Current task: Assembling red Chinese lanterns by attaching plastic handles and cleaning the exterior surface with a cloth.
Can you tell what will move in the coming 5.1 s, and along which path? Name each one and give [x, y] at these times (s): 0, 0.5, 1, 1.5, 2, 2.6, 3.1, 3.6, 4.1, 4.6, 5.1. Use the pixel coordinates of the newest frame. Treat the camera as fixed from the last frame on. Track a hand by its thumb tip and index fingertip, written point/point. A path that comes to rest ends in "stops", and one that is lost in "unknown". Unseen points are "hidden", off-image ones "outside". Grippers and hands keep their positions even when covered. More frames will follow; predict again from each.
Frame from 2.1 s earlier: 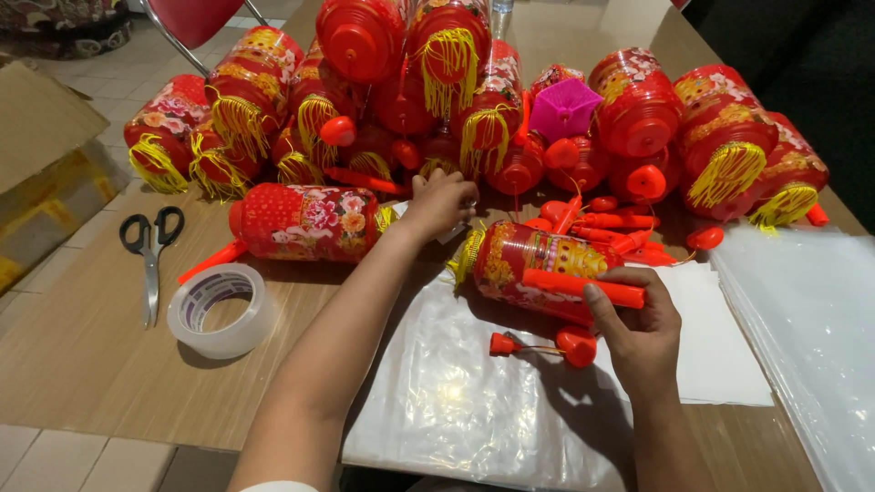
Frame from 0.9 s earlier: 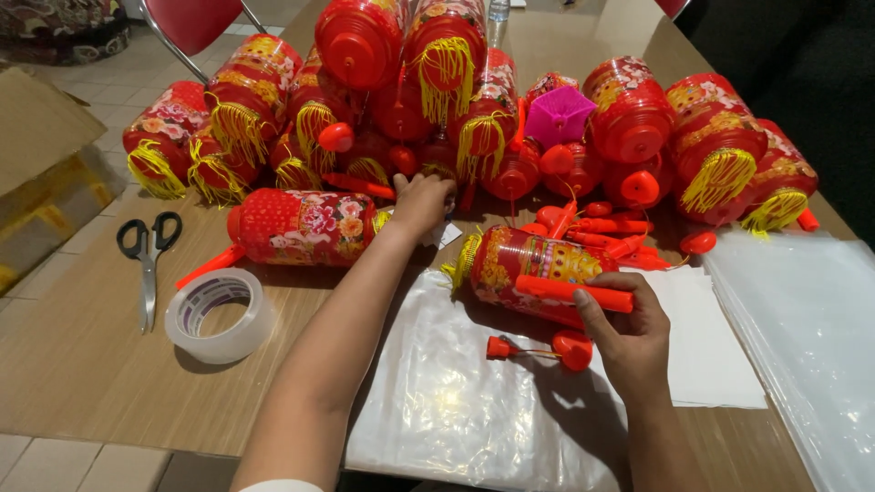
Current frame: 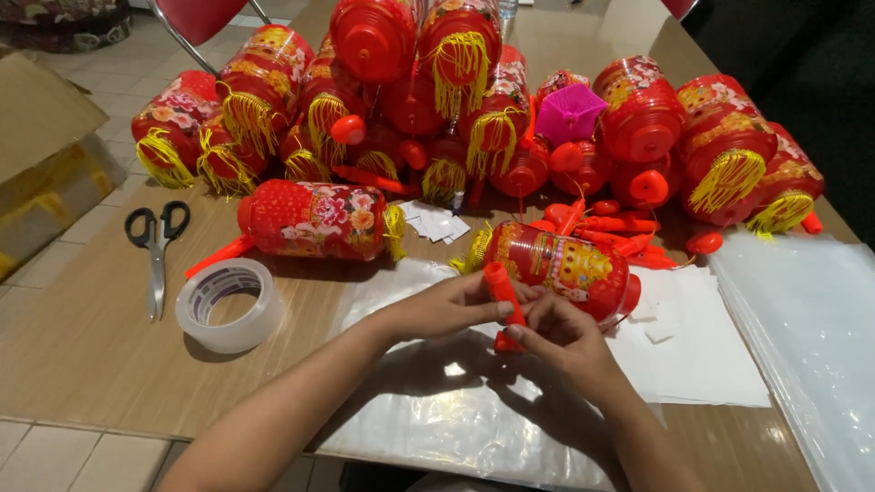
red plastic handle tube: [503, 294] [475, 296] [480, 317] [477, 322] [485, 321] [483, 319] [466, 293] [472, 303] [471, 307] [473, 298] [473, 296]
small red handle cap: [507, 343] [509, 343] [519, 323] [517, 328] [518, 326] [523, 323] [528, 312] [545, 334] [548, 333] [539, 346] [544, 339]
left hand: [518, 310]/[533, 295] [489, 316]/[482, 290] [484, 332]/[490, 306] [482, 334]/[489, 309] [485, 331]/[497, 312] [476, 336]/[496, 306] [475, 306]/[487, 281] [477, 318]/[488, 290] [484, 323]/[490, 295] [468, 304]/[481, 293] [469, 313]/[484, 290]
right hand: [513, 335]/[529, 334] [503, 352]/[506, 336] [513, 341]/[516, 311] [512, 345]/[511, 315] [514, 334]/[503, 313] [518, 334]/[511, 318] [525, 319]/[527, 308] [520, 343]/[517, 298] [518, 339]/[509, 307] [510, 355]/[501, 344] [514, 337]/[522, 351]

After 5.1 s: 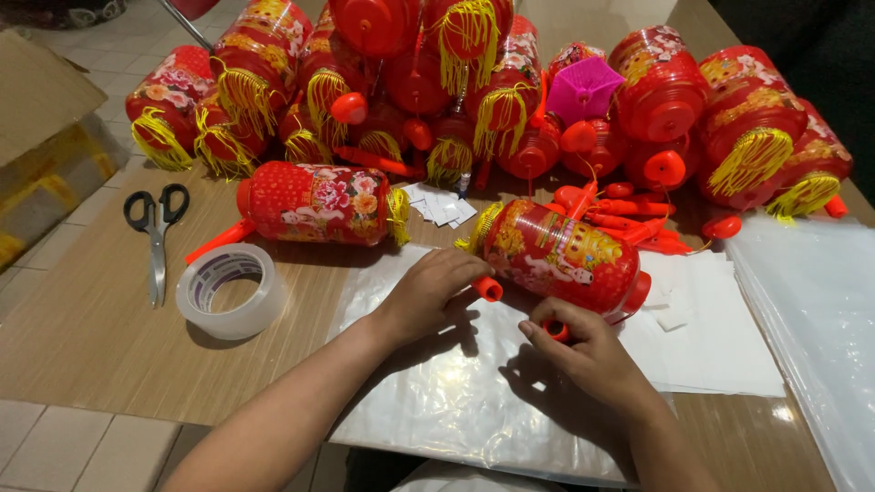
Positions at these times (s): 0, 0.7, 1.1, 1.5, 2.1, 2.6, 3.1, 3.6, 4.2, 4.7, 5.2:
red plastic handle tube: [481, 283] [487, 313] [478, 314] [472, 317] [479, 295] [486, 292] [484, 297] [489, 300] stops
small red handle cap: [555, 329] [537, 320] [529, 318] [525, 322] [525, 292] [519, 291] [518, 295] [520, 296] stops
left hand: [477, 301]/[493, 277] [493, 328]/[514, 299] [486, 328]/[503, 301] [482, 328]/[499, 320] [493, 309]/[500, 284] [488, 303]/[499, 281] [485, 312]/[495, 286] [485, 315]/[494, 289] [486, 323]/[501, 290] [486, 319]/[500, 289] [488, 312]/[498, 291]
right hand: [523, 326]/[531, 341] [520, 334]/[527, 317] [524, 332]/[520, 308] [521, 337]/[515, 314] [522, 302]/[508, 274] [523, 289]/[505, 287] [517, 296]/[503, 294] [521, 301]/[506, 294] [504, 317]/[501, 294] [514, 316]/[513, 299] [514, 310]/[502, 296]

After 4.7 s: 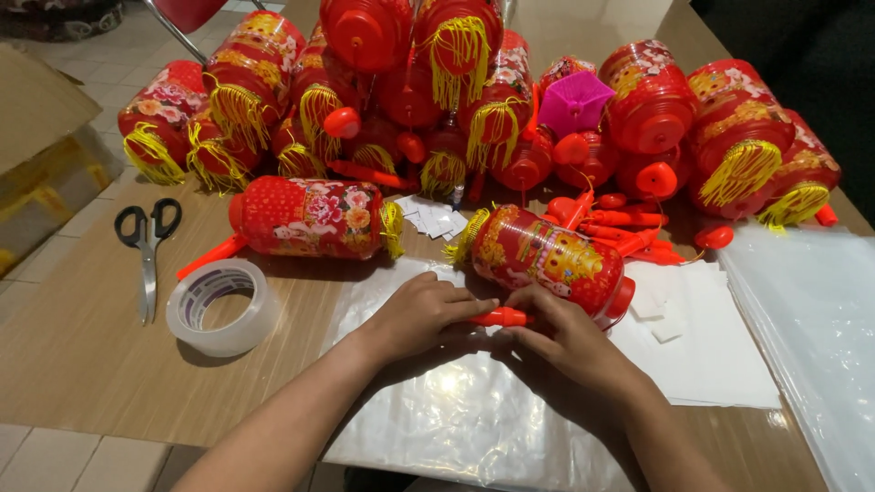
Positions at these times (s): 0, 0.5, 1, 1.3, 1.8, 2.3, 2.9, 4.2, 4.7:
red lantern with yellow tassel: [550, 264] [550, 264] [550, 264] [550, 264] [550, 264] [550, 264] [536, 265] [483, 298] [480, 293]
red plastic handle tube: [480, 317] [480, 320] [485, 325] [482, 327] [493, 329] [484, 314] [463, 336] hidden [389, 274]
small red handle cap: [514, 317] [512, 318] [513, 324] [518, 323] [521, 326] [518, 320] [503, 348] hidden hidden
small folded white cloth: [658, 317] [658, 317] [658, 317] [658, 317] [658, 317] [658, 317] hidden [677, 275] [473, 288]
left hand: [478, 335]/[492, 304] [480, 328]/[490, 306] [484, 331]/[494, 314] [487, 335]/[502, 316] [493, 337]/[503, 311] [496, 324]/[491, 297] [473, 347]/[469, 323] [475, 335]/[483, 260] [486, 368]/[463, 259]
right hand: [505, 332]/[504, 315] [506, 326]/[494, 311] [497, 337]/[480, 324] [505, 337]/[494, 326] [507, 331]/[495, 333] [501, 336]/[492, 316] [551, 316]/[585, 239] [690, 268]/[689, 267] [482, 324]/[468, 283]

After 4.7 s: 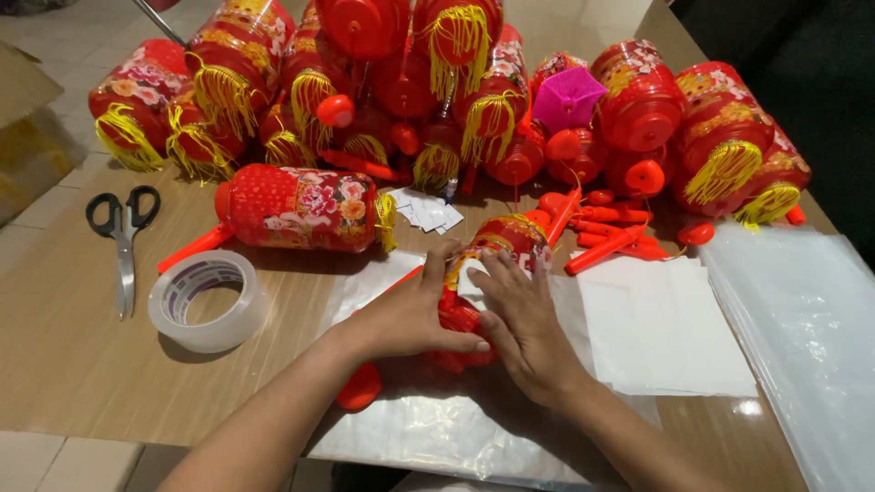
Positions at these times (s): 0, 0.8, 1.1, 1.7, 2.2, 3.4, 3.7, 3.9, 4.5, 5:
red lantern with yellow tassel: [489, 280] [486, 279] [484, 279] [486, 270] [485, 266] [488, 262] [482, 265] [486, 260] [489, 257] [491, 254]
small folded white cloth: [473, 277] [463, 272] [506, 228] [458, 277] [481, 257] [497, 240] [523, 227] [478, 260] [458, 278] [465, 270]
left hand: [486, 357]/[462, 249] [473, 330]/[454, 268] [471, 313]/[454, 269] [451, 284]/[451, 255] [444, 278]/[461, 238] [477, 300]/[466, 235] [465, 290]/[469, 233] [461, 275]/[467, 230] [448, 274]/[441, 209] [463, 298]/[454, 226]
right hand: [481, 314]/[467, 273] [467, 326]/[463, 263] [509, 264]/[505, 215] [452, 348]/[453, 273] [478, 316]/[478, 252] [490, 294]/[498, 231] [512, 268]/[525, 214] [465, 324]/[475, 251] [445, 353]/[453, 274] [452, 340]/[458, 269]

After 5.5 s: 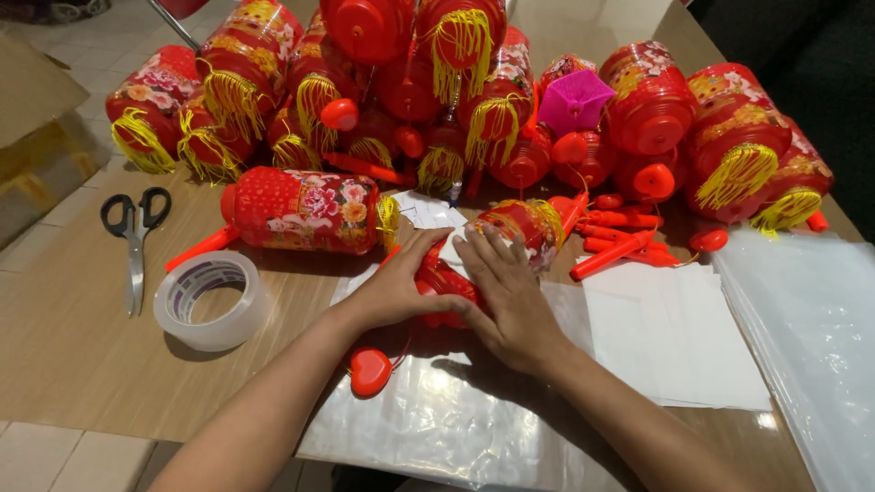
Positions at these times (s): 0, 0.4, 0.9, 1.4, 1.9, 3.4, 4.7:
small folded white cloth: [458, 250] [456, 252] [443, 266] [453, 259] [451, 263] [494, 236] [461, 263]
left hand: [465, 310]/[456, 232] [463, 306]/[455, 233] [459, 294]/[456, 235] [461, 294]/[455, 237] [461, 298]/[455, 237] [472, 313]/[470, 239] [464, 291]/[452, 221]
right hand: [451, 305]/[454, 243] [449, 306]/[448, 245] [437, 334]/[439, 264] [452, 317]/[451, 255] [449, 323]/[447, 260] [486, 279]/[491, 222] [452, 325]/[453, 258]

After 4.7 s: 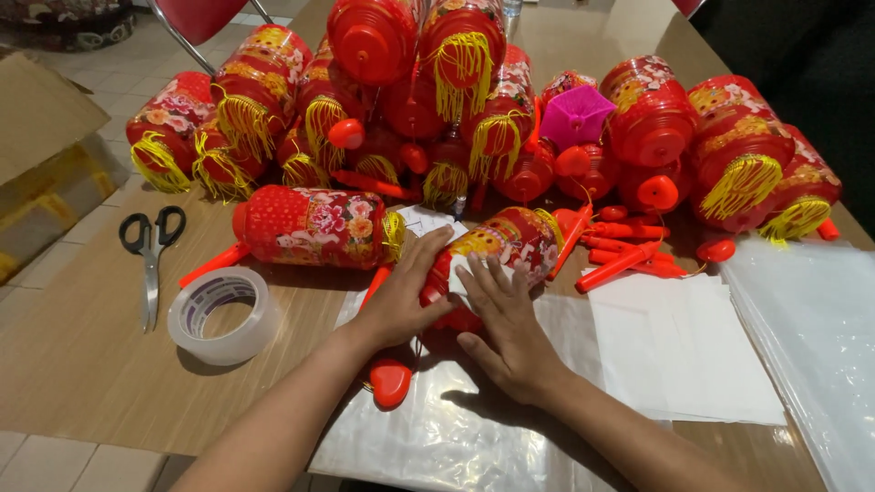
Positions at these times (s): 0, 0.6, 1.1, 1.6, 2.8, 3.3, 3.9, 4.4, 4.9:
small folded white cloth: [463, 276] [459, 281] [486, 257] [465, 276] [473, 265] [463, 272] [469, 273] [457, 279] [462, 273]
left hand: [466, 303]/[454, 235] [463, 323]/[460, 240] [460, 300]/[462, 244] [457, 298]/[465, 248] [479, 330]/[469, 246] [464, 307]/[457, 240] [466, 329]/[465, 247] [463, 316]/[453, 242] [447, 289]/[449, 253]
right hand: [455, 337]/[456, 271] [453, 341]/[452, 272] [479, 307]/[482, 247] [457, 335]/[457, 266] [471, 318]/[470, 259] [453, 336]/[457, 268] [457, 331]/[459, 267] [448, 340]/[450, 272] [452, 335]/[454, 268]

